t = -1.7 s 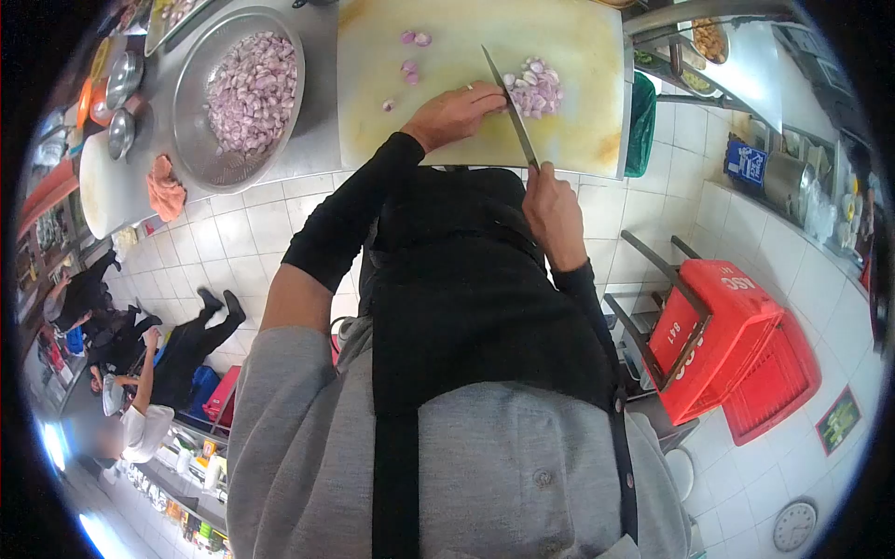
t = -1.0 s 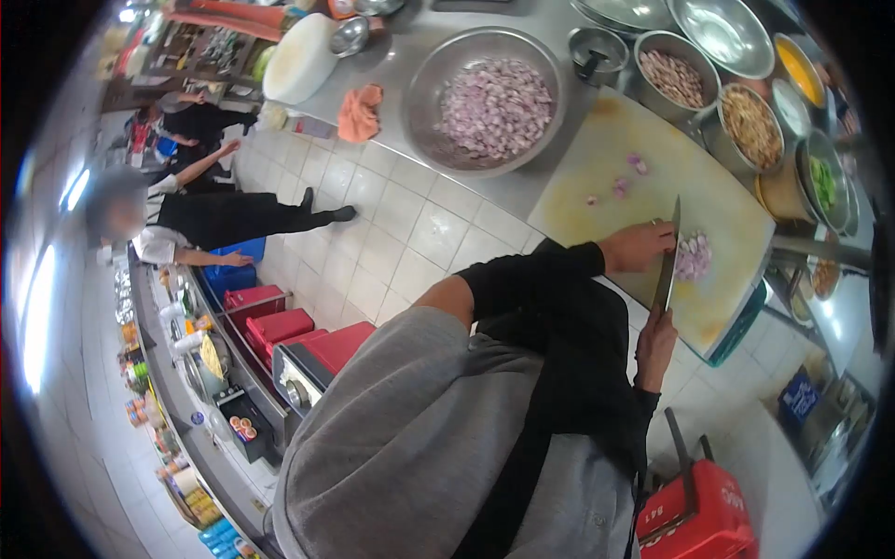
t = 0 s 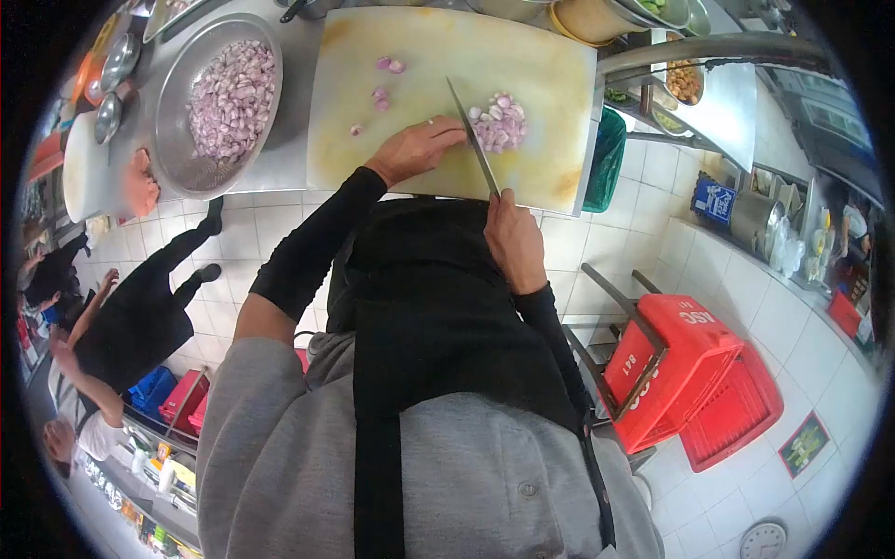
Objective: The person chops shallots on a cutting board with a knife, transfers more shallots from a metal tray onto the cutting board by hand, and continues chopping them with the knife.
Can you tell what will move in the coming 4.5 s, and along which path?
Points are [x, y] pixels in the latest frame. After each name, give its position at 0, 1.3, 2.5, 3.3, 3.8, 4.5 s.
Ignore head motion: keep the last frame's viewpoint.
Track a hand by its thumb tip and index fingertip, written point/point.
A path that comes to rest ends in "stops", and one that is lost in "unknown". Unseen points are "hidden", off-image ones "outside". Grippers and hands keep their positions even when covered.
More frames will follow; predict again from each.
peeled purple shallot: [396, 66] [396, 66] [452, 131] stops
left hand: [442, 147]/[461, 136] [443, 145]/[462, 134] [453, 130]/[456, 120] [448, 143]/[453, 135] stops

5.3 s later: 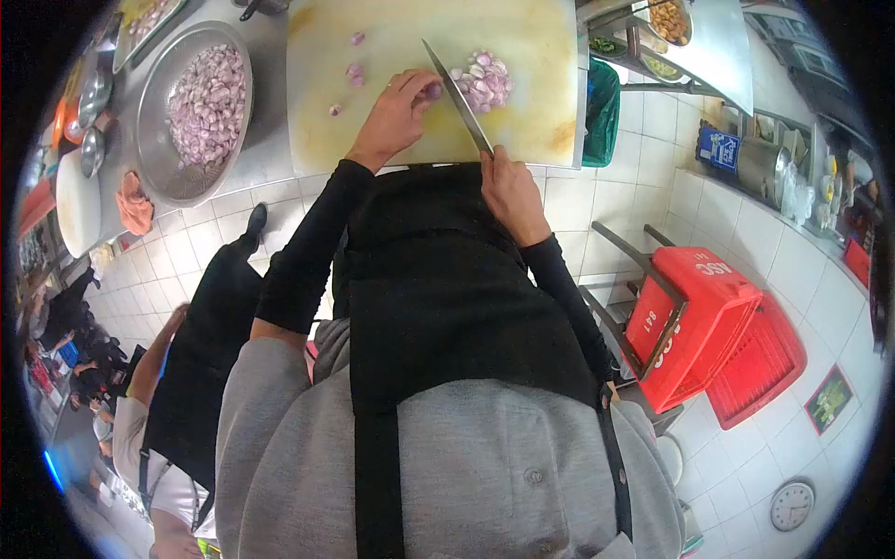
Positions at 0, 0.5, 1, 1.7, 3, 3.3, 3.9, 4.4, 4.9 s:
peeled purple shallot: [434, 92] [439, 96] [445, 100] [442, 104] [453, 95] stops
left hand: [430, 101]/[437, 80] [438, 105]/[444, 89] [434, 108]/[441, 100] [430, 111]/[439, 99] [436, 102]/[449, 90] [447, 106]/[456, 96] [435, 108]/[454, 97] stops

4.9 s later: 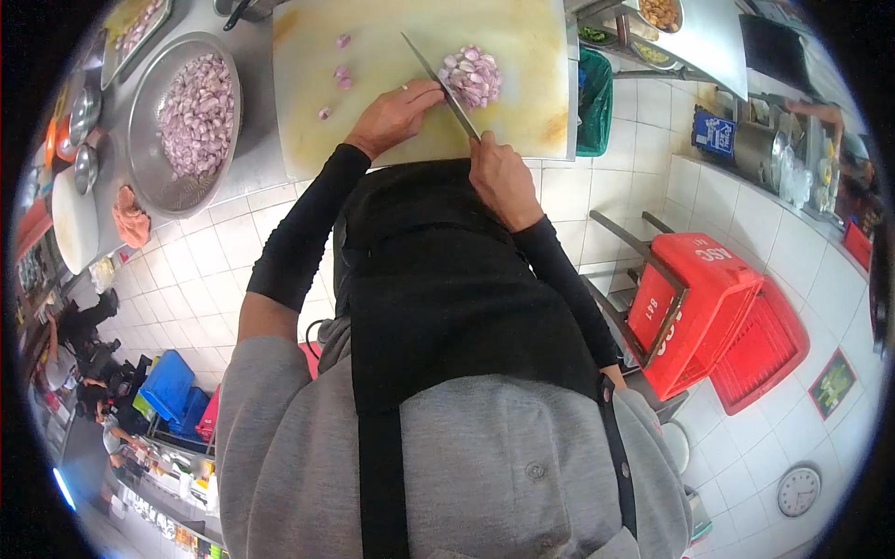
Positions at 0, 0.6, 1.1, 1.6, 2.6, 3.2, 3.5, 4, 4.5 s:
peeled purple shallot: [343, 41] [343, 41] [343, 41] [343, 41] [428, 100] [429, 100] stops
left hand: [420, 107]/[442, 93] [421, 108]/[440, 94] [420, 108]/[439, 94] [372, 64]/[379, 40] [420, 109]/[424, 93] [416, 109]/[425, 99] [420, 109]/[426, 100] [429, 104]/[437, 93] [419, 107]/[432, 97]

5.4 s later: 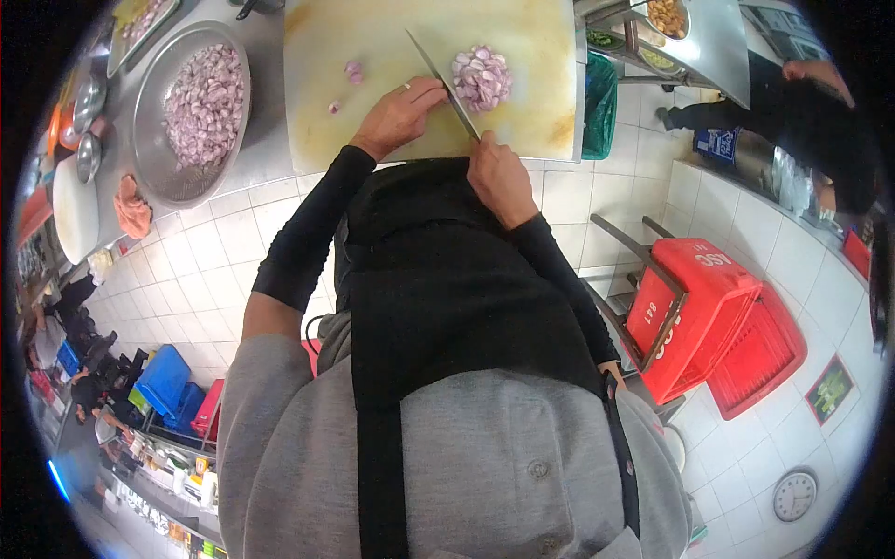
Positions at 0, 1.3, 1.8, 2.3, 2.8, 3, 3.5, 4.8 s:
peeled purple shallot: [351, 67] [351, 67] [351, 67] [351, 67] [344, 53] [398, 58] [421, 91] [425, 95]
left hand: [425, 107]/[443, 94] [429, 108]/[448, 95] [432, 109]/[447, 94] [433, 106]/[450, 93] [358, 59]/[355, 53] [410, 70]/[412, 65] [430, 97]/[425, 81] [418, 101]/[427, 92]
right hand: [475, 144]/[489, 151] [491, 155]/[506, 161] [485, 154]/[499, 161] [478, 143]/[490, 151] [480, 153]/[492, 157] stops

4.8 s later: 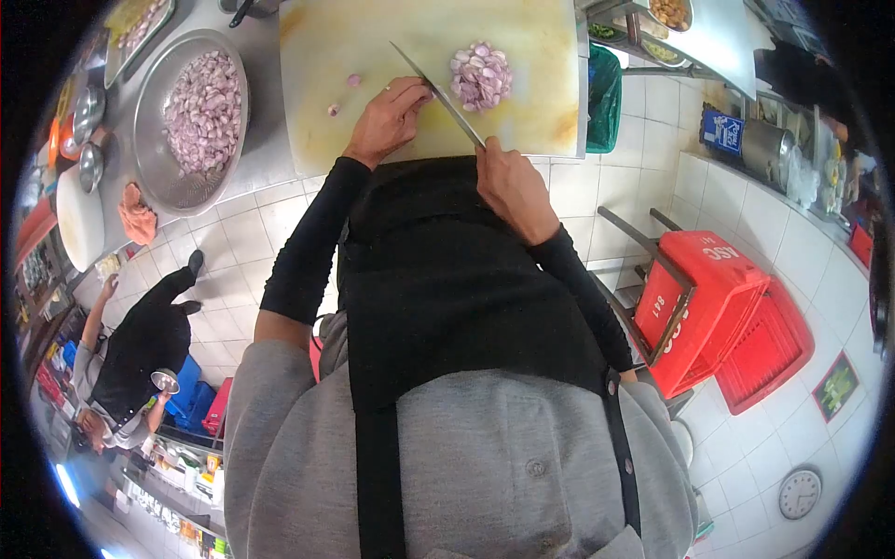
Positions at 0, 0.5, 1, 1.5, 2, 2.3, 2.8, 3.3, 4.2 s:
peeled purple shallot: [425, 95] [427, 95] [440, 92] stops
left hand: [417, 101]/[427, 92] [414, 103]/[425, 92] [438, 97]/[442, 86] [430, 104]/[443, 92] [428, 104]/[443, 93] [430, 103]/[443, 93] [447, 97]/[450, 85] [432, 100]/[447, 91] [426, 100]/[445, 87]

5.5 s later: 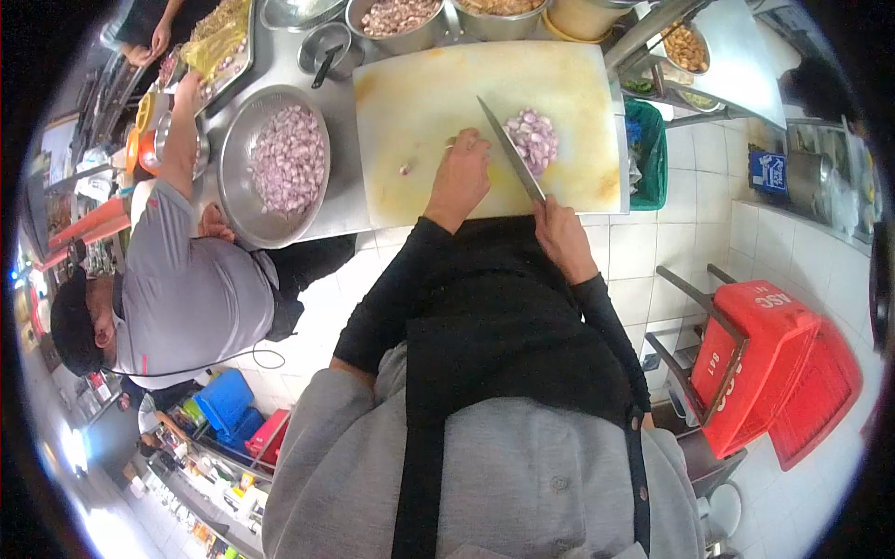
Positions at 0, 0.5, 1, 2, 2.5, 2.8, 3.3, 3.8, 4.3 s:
small peeled purple shallot: [478, 141] [496, 175] [496, 175] [490, 156] [485, 160] [499, 161] [497, 163] [497, 162] [491, 156]
left hand: [488, 157]/[490, 144] [655, 422]/[675, 410] [453, 160]/[457, 134] [495, 164]/[497, 148] [485, 169]/[489, 155] [491, 170]/[497, 160] [486, 170]/[497, 160] [485, 168]/[496, 159] [494, 163]/[496, 154]

